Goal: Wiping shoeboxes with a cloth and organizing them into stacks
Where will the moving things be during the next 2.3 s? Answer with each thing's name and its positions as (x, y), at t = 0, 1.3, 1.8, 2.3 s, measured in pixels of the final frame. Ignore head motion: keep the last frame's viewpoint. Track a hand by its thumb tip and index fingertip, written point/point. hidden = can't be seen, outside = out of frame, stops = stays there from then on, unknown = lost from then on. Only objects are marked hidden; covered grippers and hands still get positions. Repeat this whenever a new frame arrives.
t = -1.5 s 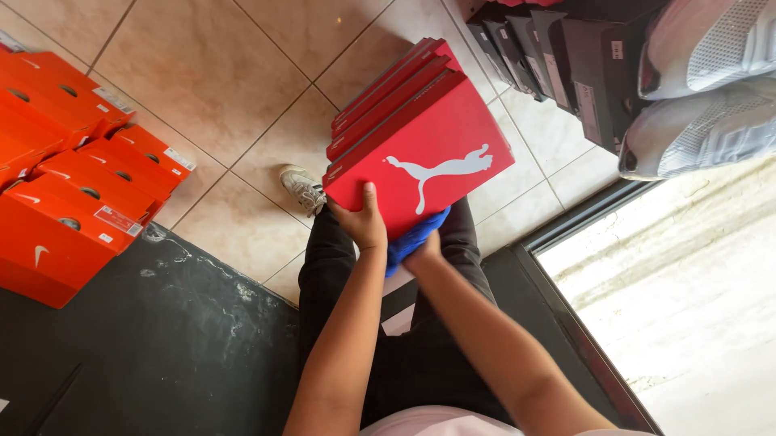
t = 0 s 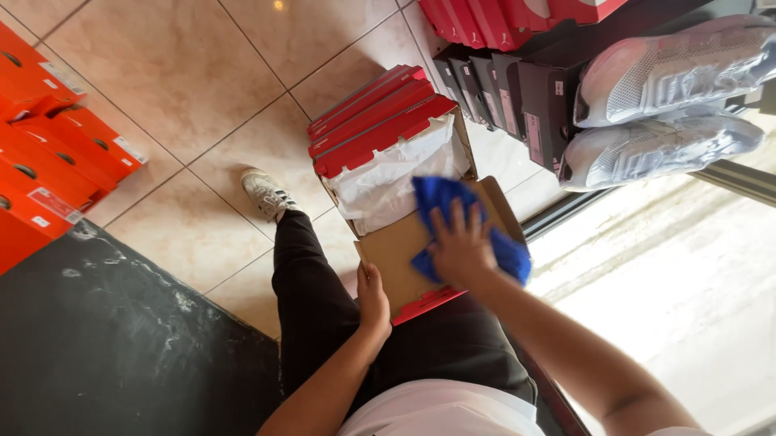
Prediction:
red Puma shoebox: (410, 212) (429, 189) (409, 136) (399, 105)
blue cloth: (467, 230) (484, 199) (531, 126) (495, 82)
left hand: (371, 262)/(363, 254) (394, 255)/(391, 240) (369, 186)/(351, 189) (359, 152)/(338, 153)
right hand: (433, 247)/(435, 214) (468, 210)/(453, 194) (481, 117)/(501, 70) (444, 85)/(459, 84)

